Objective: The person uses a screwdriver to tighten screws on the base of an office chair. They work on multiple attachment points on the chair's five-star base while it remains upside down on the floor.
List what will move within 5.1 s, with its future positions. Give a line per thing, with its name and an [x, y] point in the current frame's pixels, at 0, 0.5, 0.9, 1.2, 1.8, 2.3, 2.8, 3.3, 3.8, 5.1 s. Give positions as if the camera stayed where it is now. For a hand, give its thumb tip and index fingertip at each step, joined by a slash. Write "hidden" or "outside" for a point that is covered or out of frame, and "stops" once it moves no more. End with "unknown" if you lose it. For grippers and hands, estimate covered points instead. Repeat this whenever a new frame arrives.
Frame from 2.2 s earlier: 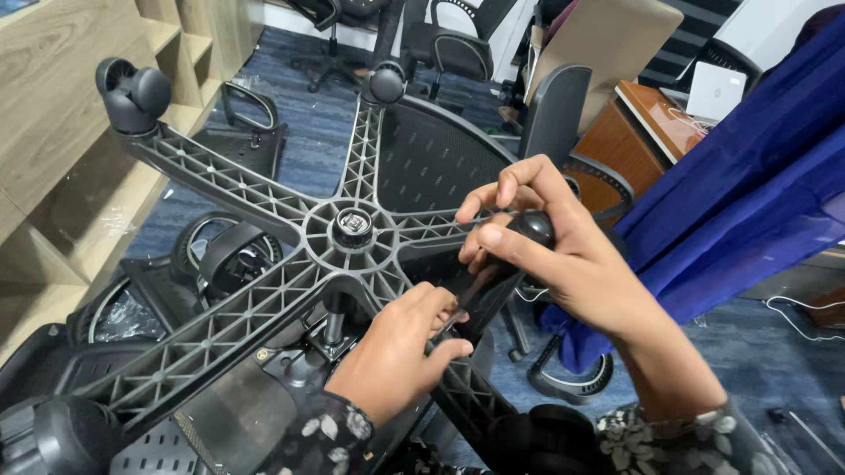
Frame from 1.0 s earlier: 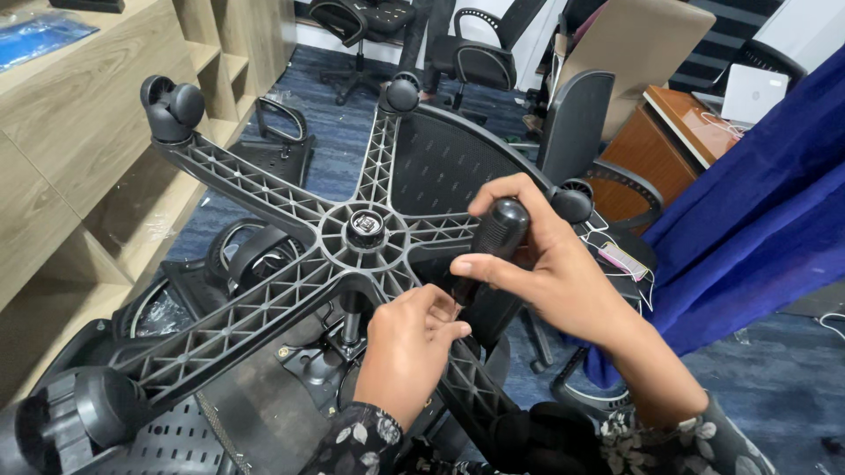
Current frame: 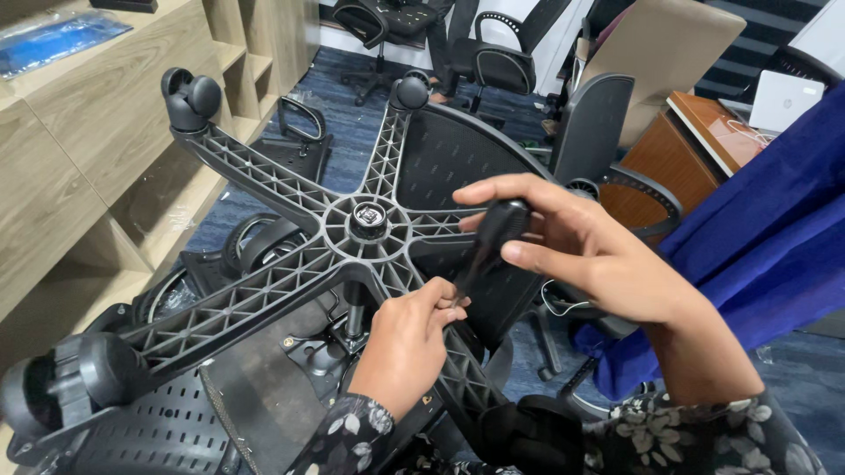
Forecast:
black-handled screwdriver: [481, 257] [480, 245] [475, 247] [470, 249] [475, 242] [488, 243] [470, 244] [458, 246] [473, 241] [456, 243]
right hand: [502, 256]/[467, 201] [471, 240]/[477, 192] [472, 243]/[471, 183] [474, 242]/[457, 171] [453, 229]/[466, 182] [485, 212]/[473, 180] [485, 242]/[465, 171] [455, 257]/[451, 185] [457, 237]/[450, 169] [473, 220]/[454, 167]

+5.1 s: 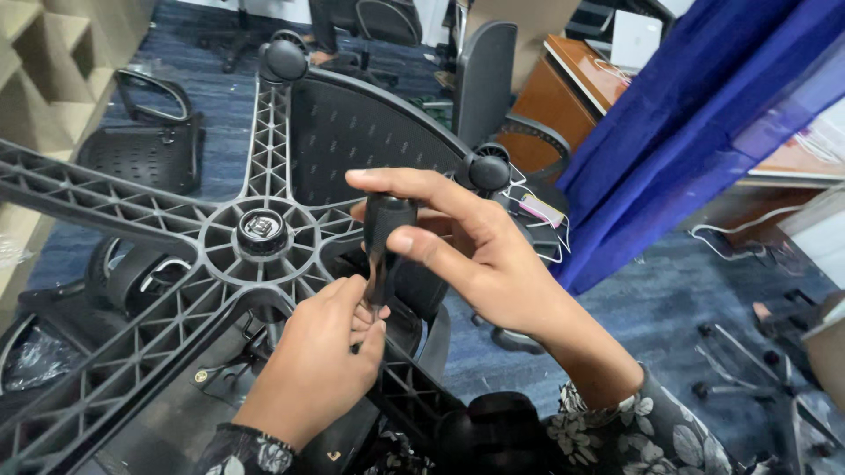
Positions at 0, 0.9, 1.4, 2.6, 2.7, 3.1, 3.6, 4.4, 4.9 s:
black-handled screwdriver: [383, 260] [380, 258] [398, 269] [388, 272] [384, 272] [383, 269] [398, 266] [385, 267] [408, 252]
right hand: [402, 241]/[366, 179] [371, 265]/[383, 192] [374, 274]/[362, 203] [363, 292]/[332, 211] [368, 278]/[332, 208] [324, 282]/[317, 195] [350, 268]/[373, 220] [359, 268]/[337, 195] [373, 222]/[393, 197]

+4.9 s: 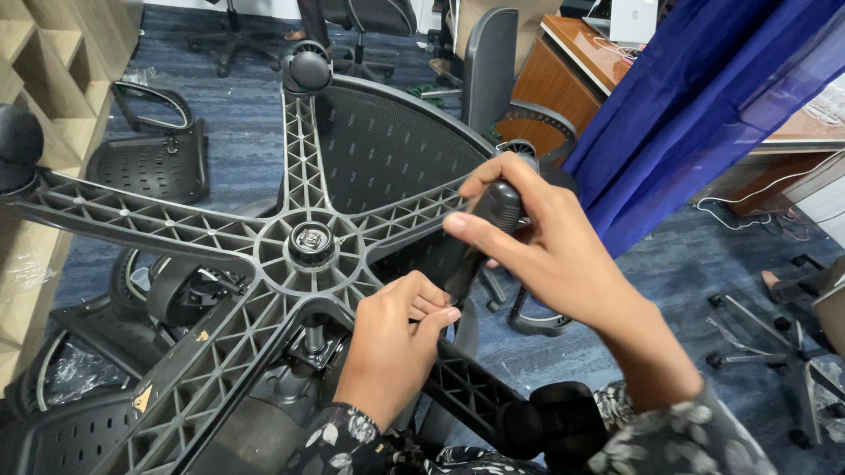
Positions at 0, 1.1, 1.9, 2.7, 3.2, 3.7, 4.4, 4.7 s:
black-handled screwdriver: [474, 248] [434, 257] [425, 282] [465, 245] [457, 251] [448, 241] [445, 248] [451, 253]
left hand: [454, 310]/[440, 307] [421, 331]/[445, 300] [415, 335]/[443, 314] [439, 313]/[447, 289] [452, 315]/[435, 306] [437, 308]/[451, 300] [436, 313]/[454, 305] [454, 316]/[433, 293]
right hand: [449, 222]/[461, 198] [447, 250]/[413, 186] [451, 268]/[407, 220] [497, 255]/[459, 159] [446, 267]/[474, 183] [460, 239]/[442, 175] [490, 233]/[446, 178] [448, 266]/[444, 206]

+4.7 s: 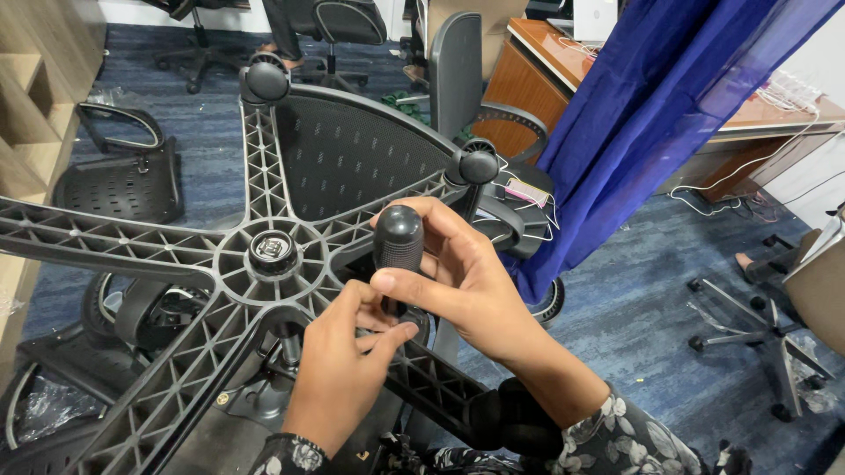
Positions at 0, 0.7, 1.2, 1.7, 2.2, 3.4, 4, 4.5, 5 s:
black-handled screwdriver: [396, 265] [414, 270] [392, 265] [415, 277] [399, 270] [385, 271] [387, 262] [411, 273] [414, 266]
left hand: [409, 327]/[387, 306] [405, 323]/[395, 296] [392, 323]/[394, 309] [385, 323]/[384, 315] [407, 324]/[394, 297] [385, 326]/[385, 316] [384, 326]/[387, 317] [394, 330]/[389, 317] [394, 328]/[392, 323]
right hand: [383, 281]/[379, 221] [379, 285]/[401, 225] [401, 290]/[387, 224] [392, 308]/[383, 240] [391, 305]/[376, 263] [398, 315]/[376, 250] [391, 313]/[380, 255] [380, 307]/[378, 275] [421, 302]/[408, 256]

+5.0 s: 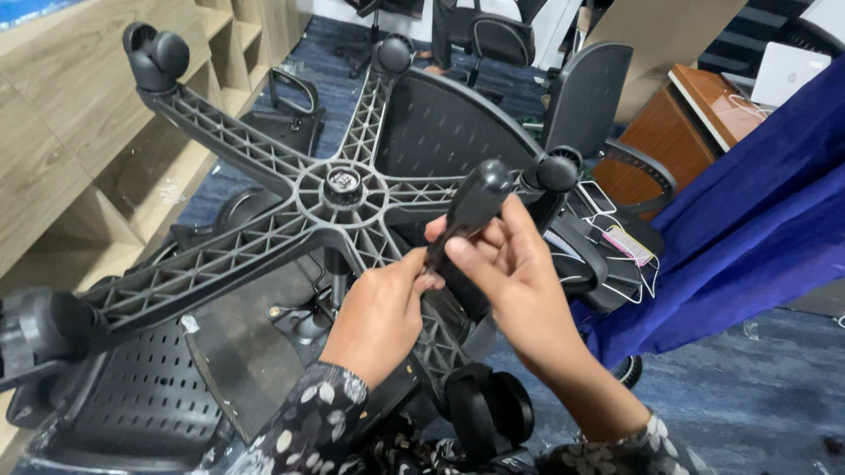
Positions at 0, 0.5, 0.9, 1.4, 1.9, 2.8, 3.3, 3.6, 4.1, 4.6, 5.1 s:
black-handled screwdriver: [461, 222] [487, 205] [475, 207] [451, 207] [444, 196] [465, 211] [461, 222] [482, 218] [476, 216] [483, 218] [476, 208]
left hand: [428, 275]/[428, 271] [436, 273]/[432, 272] [439, 286]/[435, 269] [424, 282]/[433, 272] [419, 275]/[438, 269] [450, 288]/[433, 254] [429, 269]/[430, 271] [438, 275]/[428, 268] [431, 273]/[434, 274] [440, 275]/[434, 265] [444, 267]/[430, 262]
right hand: [453, 247]/[457, 206] [457, 234]/[464, 182] [459, 211]/[483, 140] [472, 211]/[463, 139] [427, 185]/[459, 116] [466, 215]/[510, 167] [466, 227]/[453, 162] [468, 194]/[490, 170] [471, 193]/[480, 163] [490, 205]/[468, 186] [494, 179]/[492, 145]

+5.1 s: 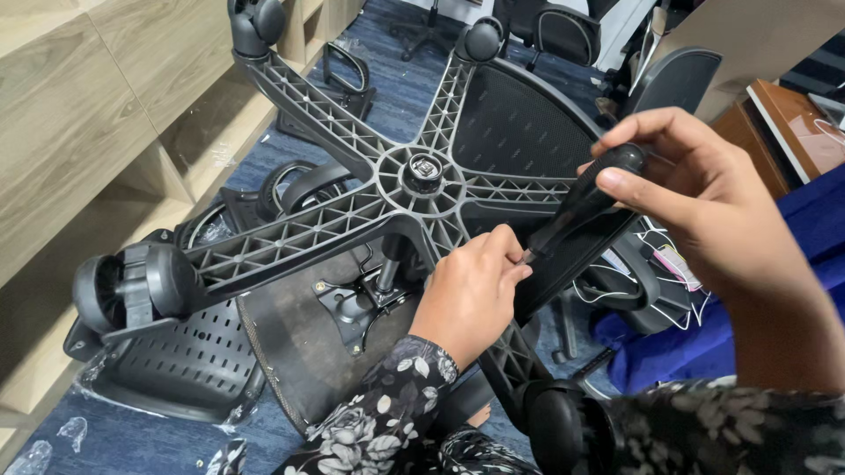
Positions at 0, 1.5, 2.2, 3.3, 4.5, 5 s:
black-handled screwdriver: [574, 208] [559, 223] [567, 233] [557, 230] [553, 228] [543, 225]
left hand: [525, 265]/[511, 259] [518, 285]/[508, 276] [510, 282]/[517, 266] [519, 282]/[507, 263] [506, 271]/[504, 269] [557, 274]/[540, 259]
right hand: [605, 180]/[605, 145] [566, 192]/[562, 131] [558, 230]/[584, 141] [551, 225]/[579, 166] [545, 223]/[566, 166] [541, 196]/[559, 173]

